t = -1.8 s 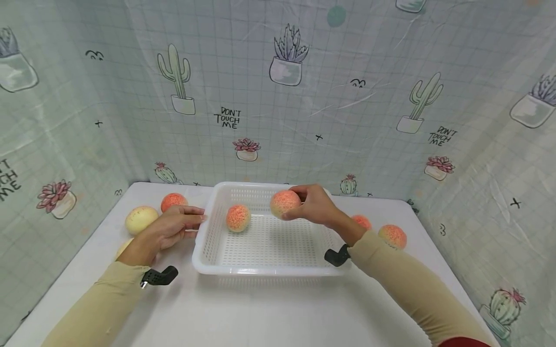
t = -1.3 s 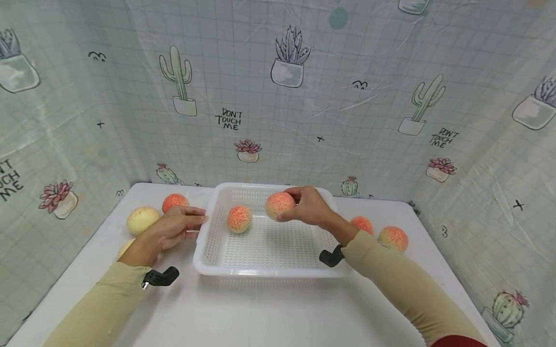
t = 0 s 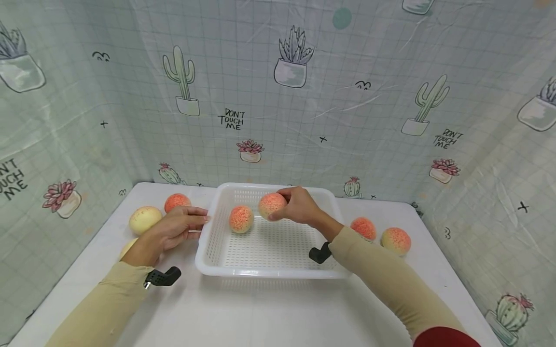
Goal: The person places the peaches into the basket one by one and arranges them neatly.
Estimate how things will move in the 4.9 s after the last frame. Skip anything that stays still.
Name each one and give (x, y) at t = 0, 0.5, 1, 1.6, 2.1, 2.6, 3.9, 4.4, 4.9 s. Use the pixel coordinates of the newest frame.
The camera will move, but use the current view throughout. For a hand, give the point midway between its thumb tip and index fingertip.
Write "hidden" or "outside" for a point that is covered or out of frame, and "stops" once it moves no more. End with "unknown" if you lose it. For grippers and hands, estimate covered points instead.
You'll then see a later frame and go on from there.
pink and yellow peach: (272, 206) (269, 207) (268, 207) (269, 207) (269, 208) (268, 210) (267, 213) stops

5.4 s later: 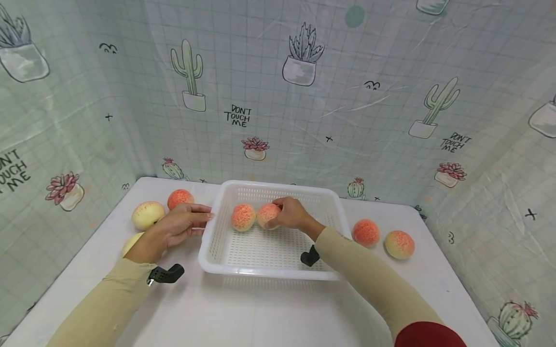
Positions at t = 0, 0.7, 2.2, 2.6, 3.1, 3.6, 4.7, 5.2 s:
pink and yellow peach: (399, 245) (399, 245) (399, 245) (399, 245) (400, 244) (401, 244) (406, 238) (403, 234)
right hand: (265, 217) (268, 213) (391, 205) (403, 229) (398, 241) (399, 243) (404, 237) (400, 233)

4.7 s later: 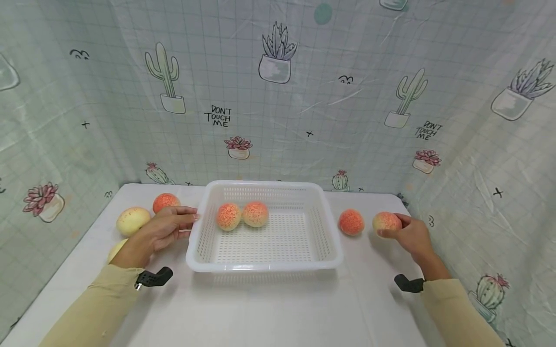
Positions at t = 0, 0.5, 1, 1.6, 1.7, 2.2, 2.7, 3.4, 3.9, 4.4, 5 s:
pink and yellow peach: (387, 225) (383, 221) (379, 218) (369, 215) (367, 214) (357, 212) (350, 210) (341, 208) (336, 207) (329, 206) (323, 204)
right hand: (385, 225) (382, 220) (376, 217) (365, 214) (364, 213) (357, 211) (348, 208) (338, 207) (333, 206) (327, 206) (320, 204)

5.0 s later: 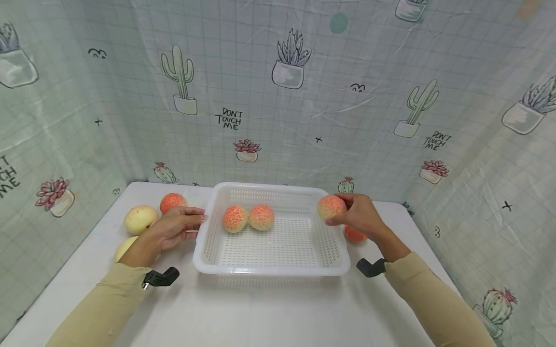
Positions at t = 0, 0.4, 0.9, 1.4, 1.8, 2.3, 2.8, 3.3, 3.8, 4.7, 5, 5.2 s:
pink and yellow peach: (332, 209) (327, 207) (321, 206) (315, 206) (311, 205) (305, 205) (302, 204) (297, 205) (294, 206) (290, 210) stops
right hand: (328, 209) (322, 207) (316, 206) (309, 206) (306, 206) (300, 206) (296, 205) (292, 206) (290, 207) (286, 212) stops

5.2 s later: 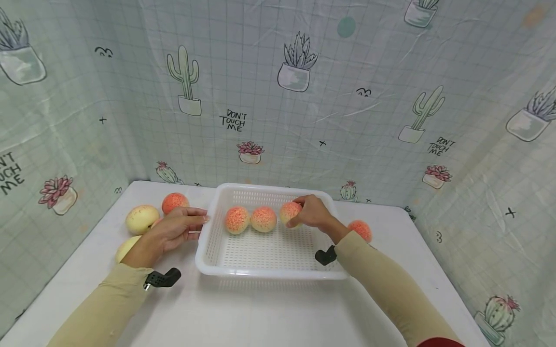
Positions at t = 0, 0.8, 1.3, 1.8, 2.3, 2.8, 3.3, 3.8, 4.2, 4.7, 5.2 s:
right hand: (286, 216) (284, 219) (284, 220) (284, 220) (289, 223) (293, 209) (332, 193) (363, 217) (358, 229) stops

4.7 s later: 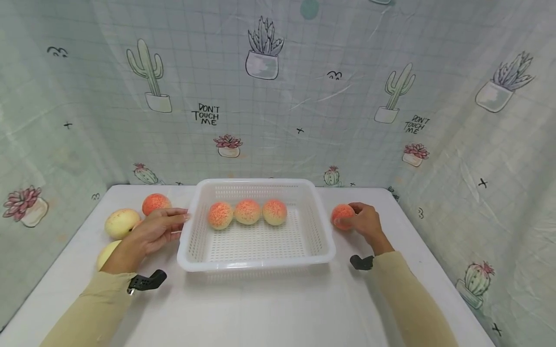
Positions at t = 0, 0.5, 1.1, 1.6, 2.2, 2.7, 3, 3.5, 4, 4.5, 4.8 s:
red-orange peach: (343, 217) (343, 217) (345, 212) (344, 208) (338, 206) (328, 205) (319, 205) (309, 207) (301, 206) (298, 206) (295, 207)
right hand: (345, 213) (344, 213) (346, 208) (345, 204) (337, 202) (326, 202) (316, 202) (306, 204) (297, 204) (293, 203) (289, 204)

